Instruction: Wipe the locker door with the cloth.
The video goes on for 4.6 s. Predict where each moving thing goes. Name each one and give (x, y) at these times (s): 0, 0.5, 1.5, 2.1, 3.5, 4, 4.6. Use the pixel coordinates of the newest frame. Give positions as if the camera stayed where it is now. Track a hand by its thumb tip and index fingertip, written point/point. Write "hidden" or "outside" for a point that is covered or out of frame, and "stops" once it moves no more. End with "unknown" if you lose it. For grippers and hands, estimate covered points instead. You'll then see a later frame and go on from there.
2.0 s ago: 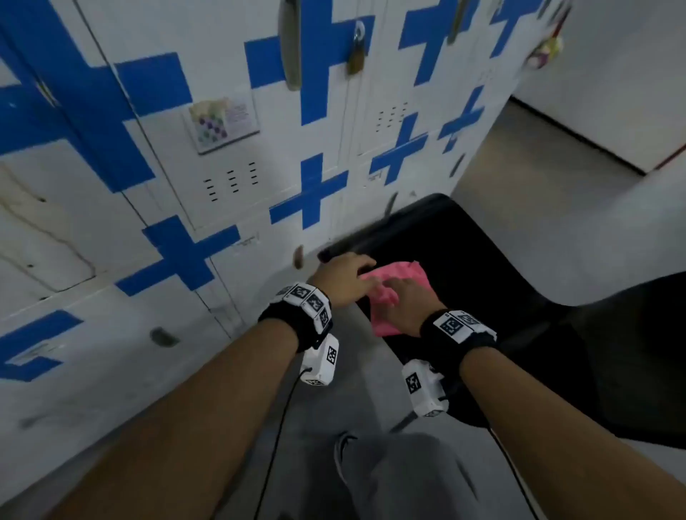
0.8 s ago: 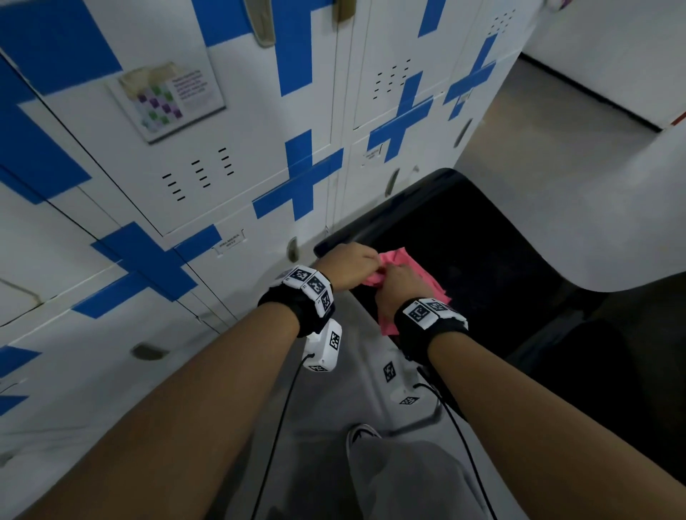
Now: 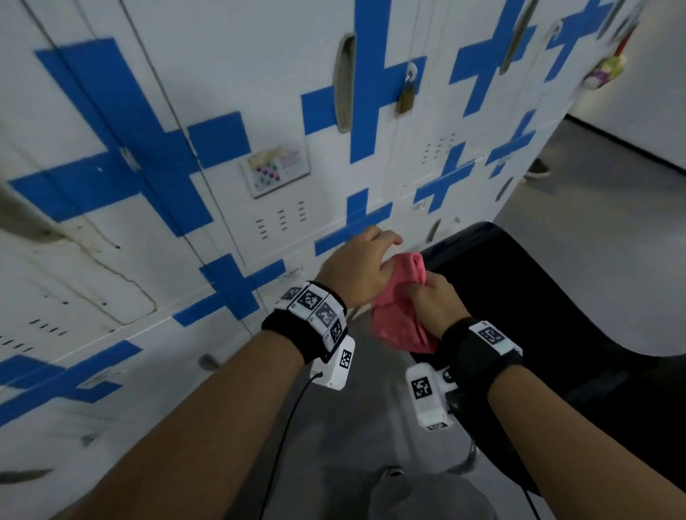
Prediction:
pink cloth: (402, 303) (190, 218) outside outside outside outside outside
left hand: (396, 259)/(400, 241) (62, 83)/(58, 23) unknown
right hand: (402, 288)/(395, 293) (207, 184)/(175, 191) outside outside outside outside outside

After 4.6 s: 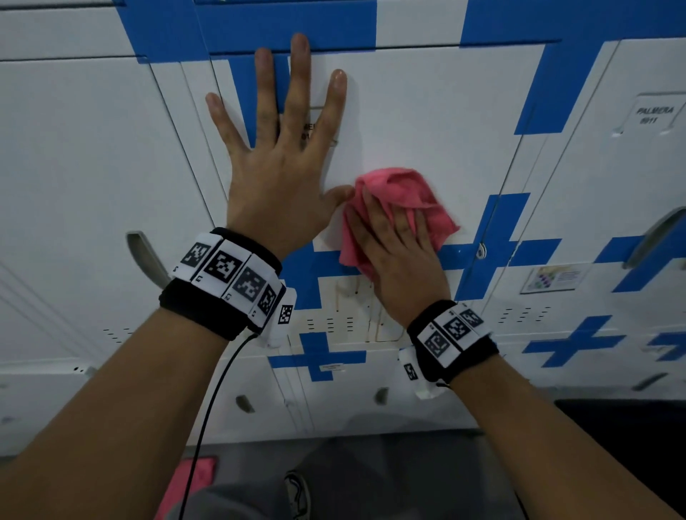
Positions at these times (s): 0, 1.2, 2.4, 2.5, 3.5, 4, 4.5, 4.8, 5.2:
pink cloth: (396, 215) (389, 237) (380, 278) (374, 259) (376, 255) (401, 257) (400, 287) (467, 240) (444, 238)
left hand: (361, 186)/(325, 76) (371, 205)/(320, 85) (350, 206)/(321, 90) (354, 204)/(321, 88) (341, 213)/(343, 135) (329, 212)/(359, 148) (360, 220)/(389, 157) (371, 226)/(399, 156) (371, 228)/(399, 156)
right hand: (365, 259)/(354, 210) (369, 283)/(355, 230) (365, 322)/(346, 278) (353, 300)/(343, 253) (351, 301)/(343, 251) (382, 292)/(387, 242) (411, 313)/(396, 266) (431, 274)/(440, 225) (439, 257)/(435, 233)

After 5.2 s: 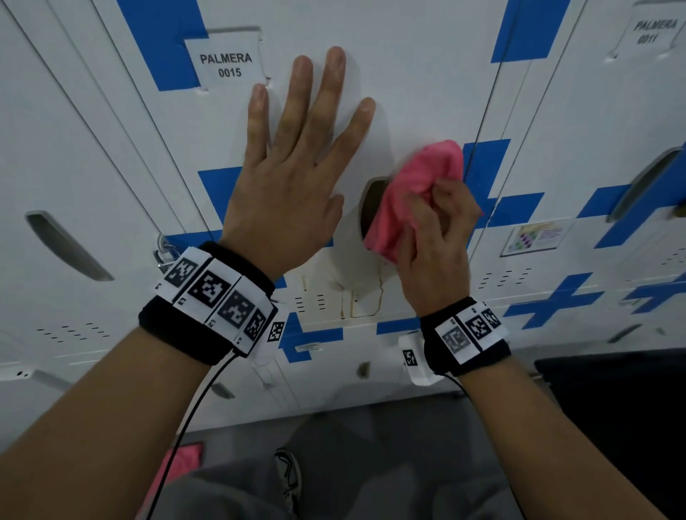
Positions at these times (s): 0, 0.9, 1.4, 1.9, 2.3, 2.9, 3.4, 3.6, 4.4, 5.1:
pink cloth: (414, 198) (402, 272) (308, 291) (400, 282) (339, 285) (367, 283) (376, 285) (399, 284) (388, 291) (337, 311)
left hand: (330, 192)/(354, 97) (306, 201)/(331, 116) (292, 211)/(313, 134) (310, 225)/(317, 136) (318, 225)/(315, 134) (313, 239)/(314, 171) stops
right hand: (409, 220)/(403, 192) (395, 269)/(398, 263) (293, 320)/(286, 291) (387, 290)/(391, 275) (322, 303)/(326, 279) (356, 284)/(365, 272) (365, 293)/(369, 276) (393, 280)/(402, 274) (372, 313)/(377, 293) (339, 349)/(325, 317)

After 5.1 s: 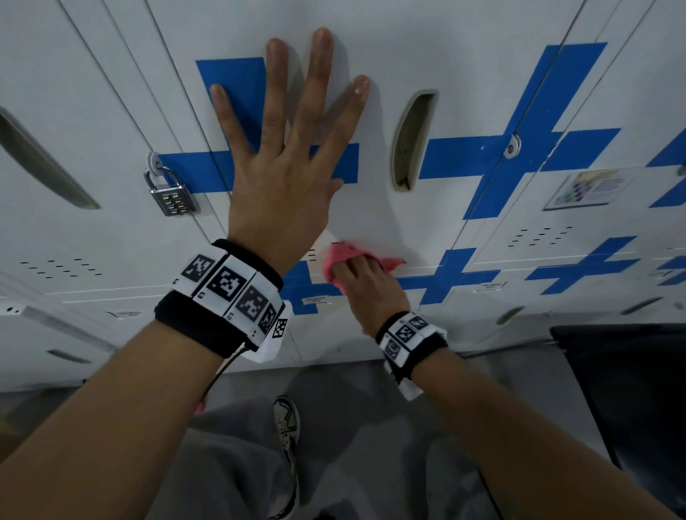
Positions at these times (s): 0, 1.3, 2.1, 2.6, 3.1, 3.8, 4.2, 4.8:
pink cloth: (352, 263) (410, 201) (342, 229) (411, 254) (337, 251) (387, 233) (374, 237) (399, 170)
left hand: (338, 175)/(347, 79) (327, 155)/(349, 81) (303, 179)/(346, 78) (292, 169)/(344, 79) (287, 167)/(345, 80) (297, 174)/(355, 88) (311, 176)/(351, 83) (369, 98)/outside
right hand: (351, 303)/(337, 268) (389, 219)/(400, 192) (322, 265)/(323, 225) (390, 276)/(398, 251) (316, 283)/(310, 253) (378, 268)/(374, 233) (358, 262)/(361, 233) (381, 207)/(395, 155)

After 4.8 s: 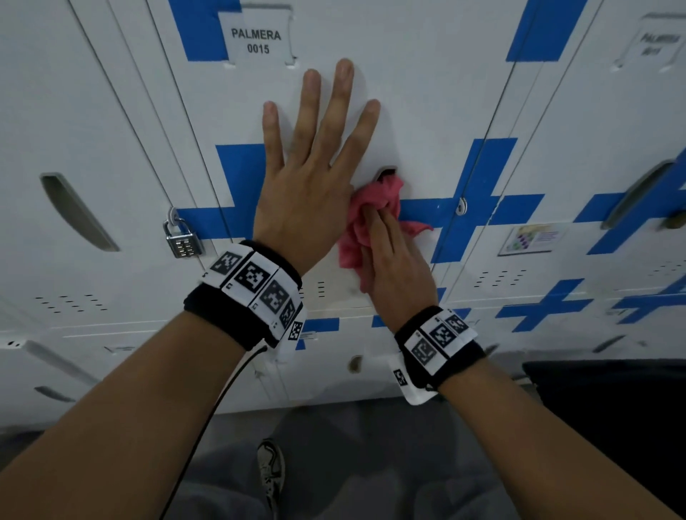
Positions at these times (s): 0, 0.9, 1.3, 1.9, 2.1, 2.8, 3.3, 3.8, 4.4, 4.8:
pink cloth: (372, 223) (364, 212) (363, 241) (371, 225) (366, 242) (360, 251) (359, 256) (364, 266) (372, 242) (360, 267)
left hand: (346, 171)/(361, 101) (349, 173)/(361, 102) (360, 156)/(368, 108) (361, 180)/(364, 117) (356, 213)/(360, 143) (361, 200)/(363, 145) (351, 225)/(345, 143) (341, 232)/(344, 143) stops
right hand: (358, 253)/(369, 211) (360, 220)/(380, 182) (354, 268)/(375, 217) (370, 229)/(376, 218) (371, 276)/(386, 243) (367, 248)/(382, 232) (370, 247)/(378, 220) (369, 259)/(380, 232) (375, 252)/(380, 229) (364, 252)/(374, 220)

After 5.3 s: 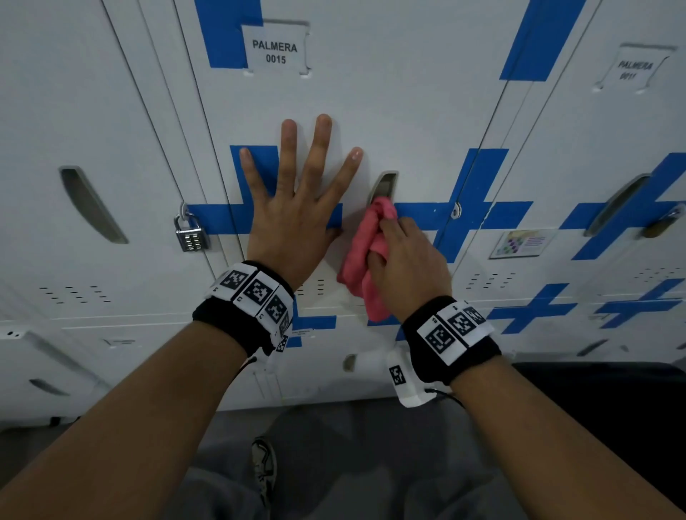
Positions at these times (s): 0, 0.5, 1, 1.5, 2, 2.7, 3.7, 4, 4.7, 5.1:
pink cloth: (368, 253) (355, 262) (371, 245) (357, 269) (348, 268) (352, 227) (382, 208) (375, 226) (376, 215) (375, 228)
left hand: (344, 220)/(349, 146) (358, 229)/(348, 147) (344, 222)/(347, 147) (344, 230)/(349, 149) (333, 218)/(348, 149) (296, 204)/(336, 145) (279, 206)/(326, 144) (285, 202)/(327, 142) (291, 209)/(326, 142) (291, 208)/(327, 142)
right hand: (374, 242)/(380, 218) (370, 248)/(375, 224) (377, 237)/(378, 218) (369, 256)/(372, 237) (364, 249)/(364, 236) (368, 208)/(371, 192) (390, 181)/(420, 179) (384, 195)/(407, 199) (392, 183)/(410, 190) (381, 201)/(402, 202)

